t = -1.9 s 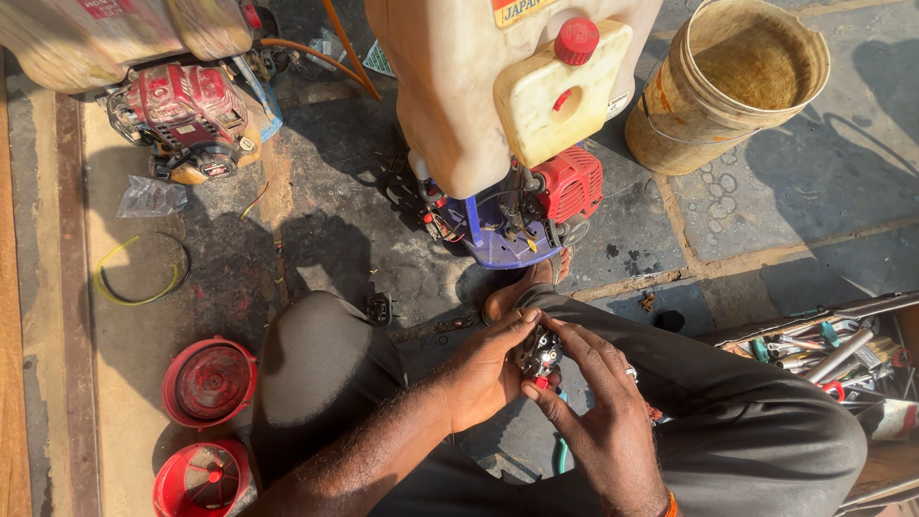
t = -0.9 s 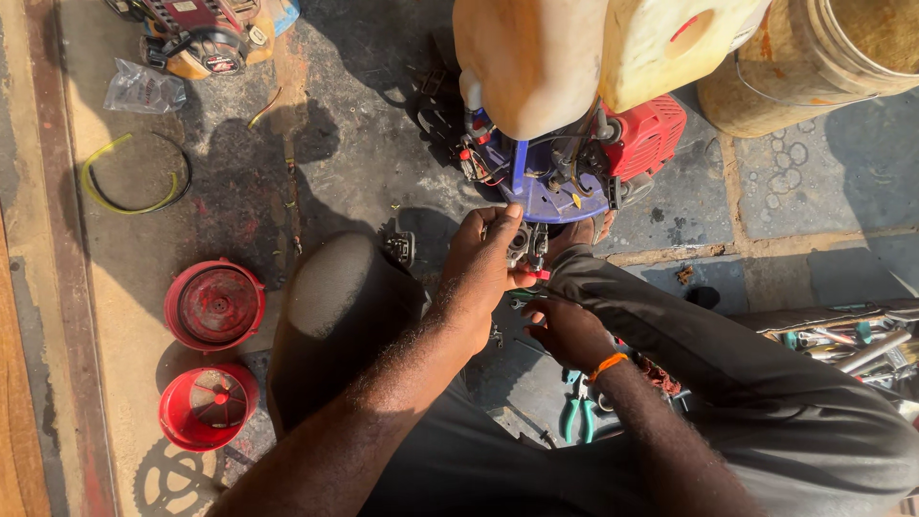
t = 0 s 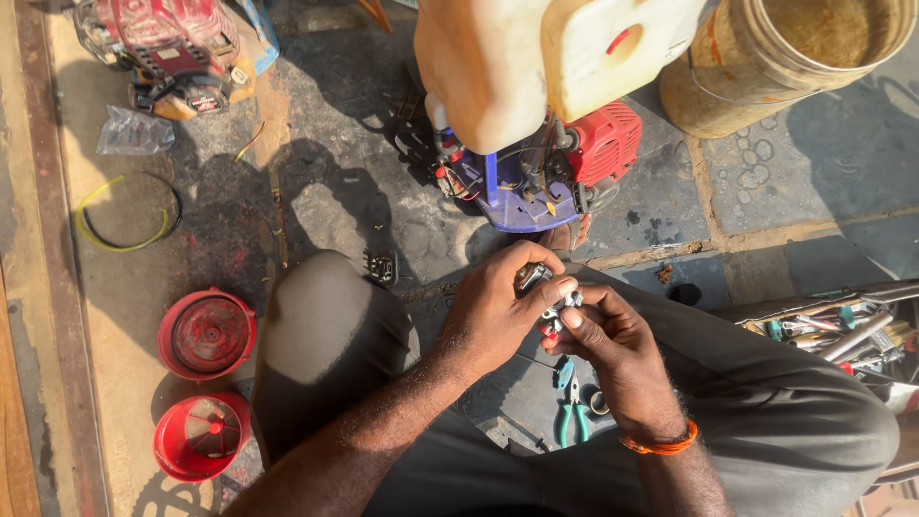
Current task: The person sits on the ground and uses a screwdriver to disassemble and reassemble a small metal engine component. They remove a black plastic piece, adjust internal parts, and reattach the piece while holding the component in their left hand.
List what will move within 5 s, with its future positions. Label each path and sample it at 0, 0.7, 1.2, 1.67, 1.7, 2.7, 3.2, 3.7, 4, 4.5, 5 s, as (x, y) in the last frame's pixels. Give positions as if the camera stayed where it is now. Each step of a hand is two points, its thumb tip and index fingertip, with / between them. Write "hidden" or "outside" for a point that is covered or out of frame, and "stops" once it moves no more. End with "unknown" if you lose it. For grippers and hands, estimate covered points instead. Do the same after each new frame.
silver metal carburetor body: (540, 287) (571, 328) (561, 381) (565, 387) (567, 392) (579, 408) (577, 407) (575, 414) (571, 405) (573, 411) (577, 419)
black plastic piece with red lever: (561, 312) (602, 353) (629, 355) (619, 343) (620, 341) (613, 349) (607, 345) (609, 354) (615, 343) (615, 351) (617, 356)
left hand: (566, 281)/(550, 270) (599, 324)/(584, 309) (593, 322)/(587, 342) (597, 337)/(611, 347) (597, 338)/(611, 345) (614, 361)/(624, 357) (613, 359)/(618, 344) (621, 372)/(620, 344) (614, 360)/(626, 345) (613, 368)/(624, 352) (620, 373)/(632, 356)
right hand: (569, 315)/(559, 299) (600, 359)/(586, 324) (608, 382)/(626, 324) (619, 368)/(634, 318) (618, 364)/(634, 317) (641, 342)/(619, 321) (633, 344)/(607, 317) (639, 339)/(606, 322) (636, 359)/(618, 318) (662, 348)/(616, 330) (641, 352)/(619, 332)

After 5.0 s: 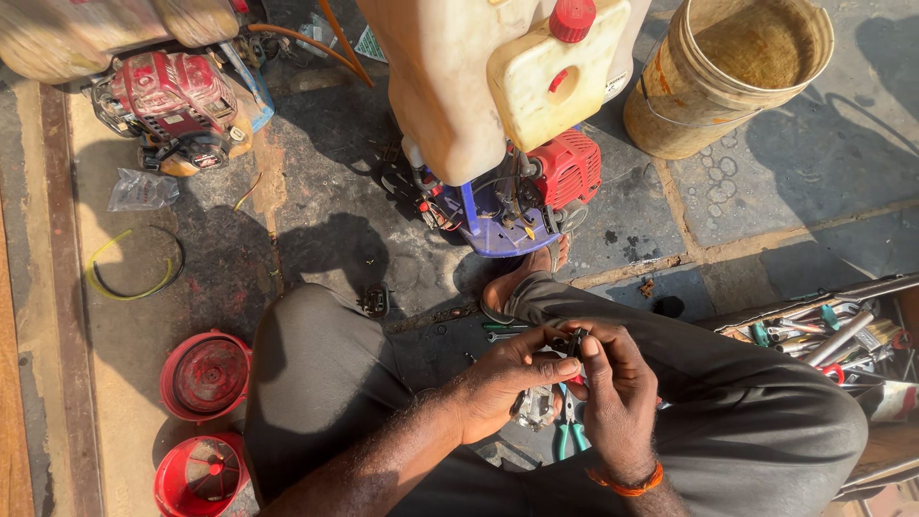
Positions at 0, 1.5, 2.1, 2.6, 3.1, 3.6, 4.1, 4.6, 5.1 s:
silver metal carburetor body: (536, 406) (529, 390) (497, 345) (483, 338) (463, 335) (464, 330) (447, 296) (457, 288) (461, 279)
black plastic piece with red lever: (570, 346) (557, 346) (481, 295) (470, 288) (460, 286) (460, 287) (429, 261) (426, 246) (422, 229)
green-handled screwdriver: (500, 326) (500, 326) (500, 326) (500, 326) (500, 326) (500, 326) (505, 310) (511, 315) (517, 315)
left hand: (569, 358)/(584, 345) (555, 338)/(565, 358) (495, 296)/(481, 296) (483, 285)/(472, 282) (465, 284)/(462, 294) (461, 282)/(466, 289) (427, 255)/(437, 262) (434, 241)/(431, 244) (441, 228)/(424, 225)
right hand: (592, 341)/(574, 325) (570, 326)/(548, 326) (578, 326)/(553, 327) (577, 326)/(553, 300) (657, 396)/(686, 349) (547, 342)/(549, 312) (469, 312)/(471, 315) (465, 311)/(462, 316) (486, 316)/(489, 305)

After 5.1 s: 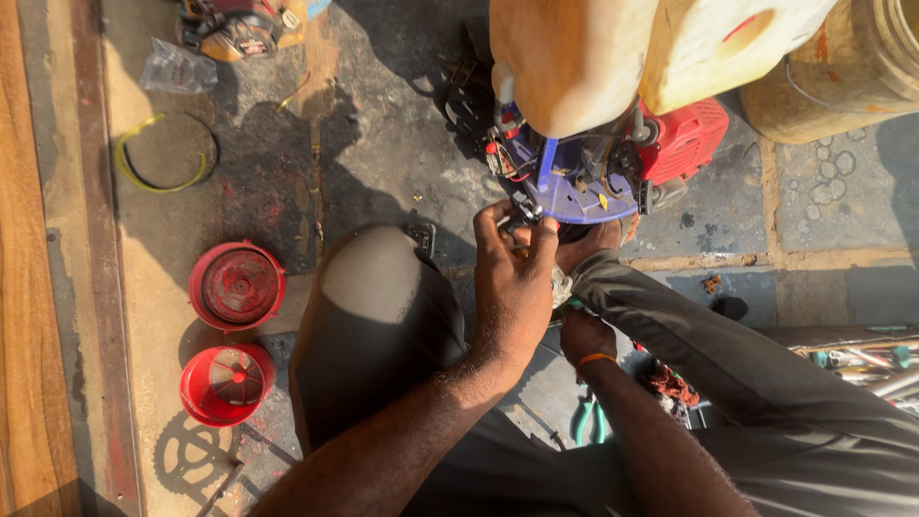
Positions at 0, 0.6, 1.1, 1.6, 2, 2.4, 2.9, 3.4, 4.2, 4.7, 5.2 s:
silver metal carburetor body: (559, 287) (563, 292) (568, 306) (561, 322) (564, 324) (562, 326) (559, 326) (574, 332) (595, 339) stops
black plastic piece with red lever: (523, 215) (532, 218) (539, 231) (534, 253) (537, 257) (532, 258) (526, 261) (540, 258) (564, 256) stops
green-handled screwdriver: (574, 304) hidden hidden (741, 361) (720, 354) (669, 348) (640, 391) (618, 393) (629, 399) (642, 399) (633, 403)
left hand: (551, 224)/(521, 208) (558, 231)/(529, 215) (565, 244)/(542, 230) (564, 264)/(542, 248) (563, 266)/(545, 250) (561, 267)/(540, 251) (553, 270)/(519, 250) (569, 270)/(528, 246) (592, 278)/(550, 240) stops
right hand: (553, 311)/(557, 297) (564, 292)/(576, 278) (552, 353)/(551, 333) (722, 343)/(737, 349) (706, 369)/(723, 344) (668, 366)/(662, 354) (633, 421)/(630, 384) (601, 413)/(610, 388) (617, 420)/(620, 389) (629, 419)/(630, 387) (622, 422)/(625, 391)

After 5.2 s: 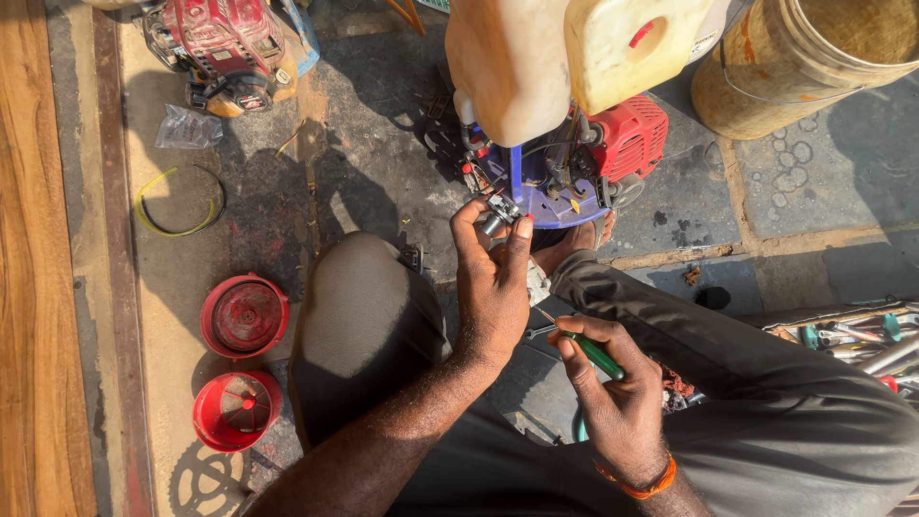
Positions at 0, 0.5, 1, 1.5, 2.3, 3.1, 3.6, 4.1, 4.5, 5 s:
silver metal carburetor body: (536, 283) (536, 283) (516, 286) (517, 287) (507, 285) (531, 287) (533, 289) (523, 286) (529, 284) (532, 287)
black plastic piece with red lever: (500, 214) (499, 215) (487, 221) (486, 222) (475, 220) (496, 224) (500, 227) (506, 250) (490, 224) (493, 225)
green-handled screwdriver: (586, 346) (585, 346) (579, 343) (576, 348) (707, 323) (709, 333) (737, 278) (623, 327) (582, 349) (581, 344)
left hand: (524, 226)/(494, 200) (524, 227)/(490, 202) (512, 229)/(486, 210) (514, 232)/(480, 211) (501, 231)/(469, 216) (525, 234)/(491, 213) (524, 233)/(498, 219) (511, 244)/(515, 250) (512, 232)/(477, 220) (514, 235)/(479, 218)
right hand: (563, 349)/(565, 324) (562, 348)/(560, 325) (573, 347)/(559, 324) (575, 348)/(560, 331) (697, 326)/(709, 307) (692, 328)/(667, 315) (720, 272)/(727, 255) (609, 340)/(613, 301) (562, 350)/(565, 321) (557, 343)/(562, 316)

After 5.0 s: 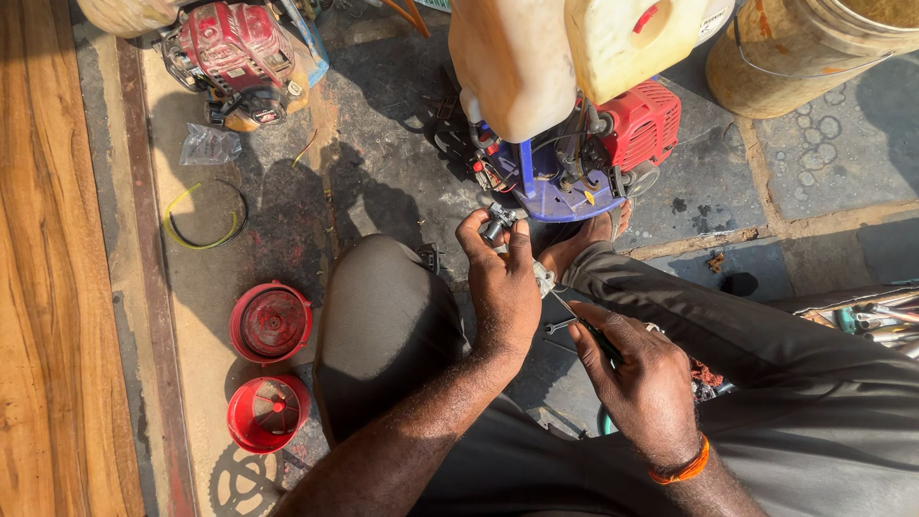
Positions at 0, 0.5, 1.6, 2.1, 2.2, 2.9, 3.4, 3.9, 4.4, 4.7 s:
black plastic piece with red lever: (500, 220) (501, 221) (503, 220) (504, 222) (503, 221) (522, 217) (495, 216) (492, 219) stops
green-handled screwdriver: (595, 335) (587, 334) (586, 330) (583, 329) (578, 330) (594, 346) (624, 334) (684, 314) (672, 319) (708, 258)
left hand: (521, 228)/(486, 214) (522, 231)/(489, 216) (525, 227)/(492, 215) (524, 229)/(492, 217) (526, 229)/(493, 216) (546, 228)/(513, 206) (520, 221)/(491, 206) (519, 221)/(489, 210) (523, 223)/(494, 212) (515, 229)/(493, 215)
right hand: (569, 335)/(573, 307) (564, 336)/(572, 308) (565, 334)/(571, 306) (564, 337)/(570, 308) (563, 338)/(570, 309) (573, 343)/(573, 320) (632, 332)/(603, 326) (682, 333)/(692, 322) (666, 322)/(658, 319) (698, 264)/(698, 259)

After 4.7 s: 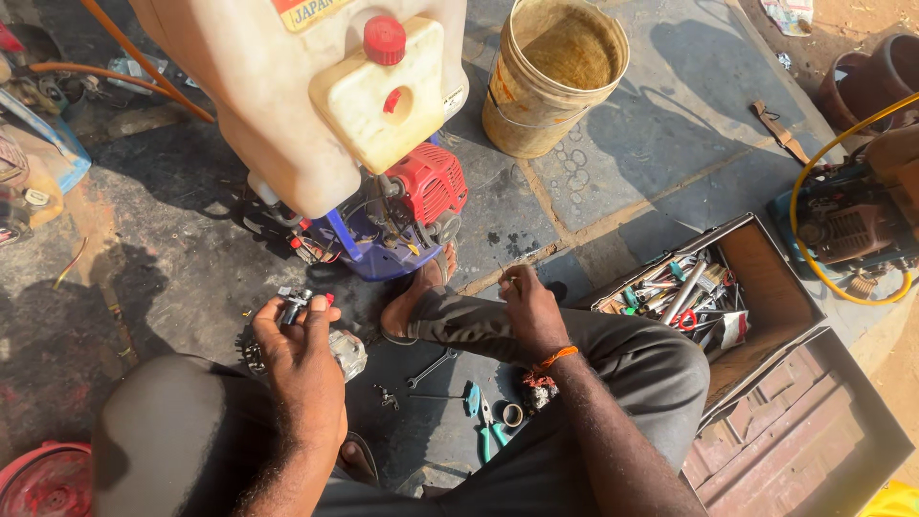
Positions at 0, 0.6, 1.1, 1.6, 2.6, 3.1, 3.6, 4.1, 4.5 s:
black plastic piece with red lever: (297, 304) (323, 310) (332, 313) (332, 313) stops
green-handled screwdriver: (513, 280) (517, 284) (507, 308) (492, 317) (566, 289) (611, 273) (561, 315) (769, 223) (445, 372)
left hand: (320, 304)/(298, 295) (332, 309)/(318, 305) (336, 307)/(329, 312) (336, 308)/(332, 314) (339, 297)/(335, 303) (341, 296)/(339, 300) (343, 296)/(341, 303) (345, 296)/(344, 302) (338, 300)/(337, 311)
right hand: (506, 287)/(506, 282) (516, 293)/(519, 282) (503, 316)/(507, 307) (489, 325)/(492, 317) outside (586, 274)/(604, 259) (542, 315)/(543, 277) (705, 217)/(724, 174) (439, 387)/(451, 367)

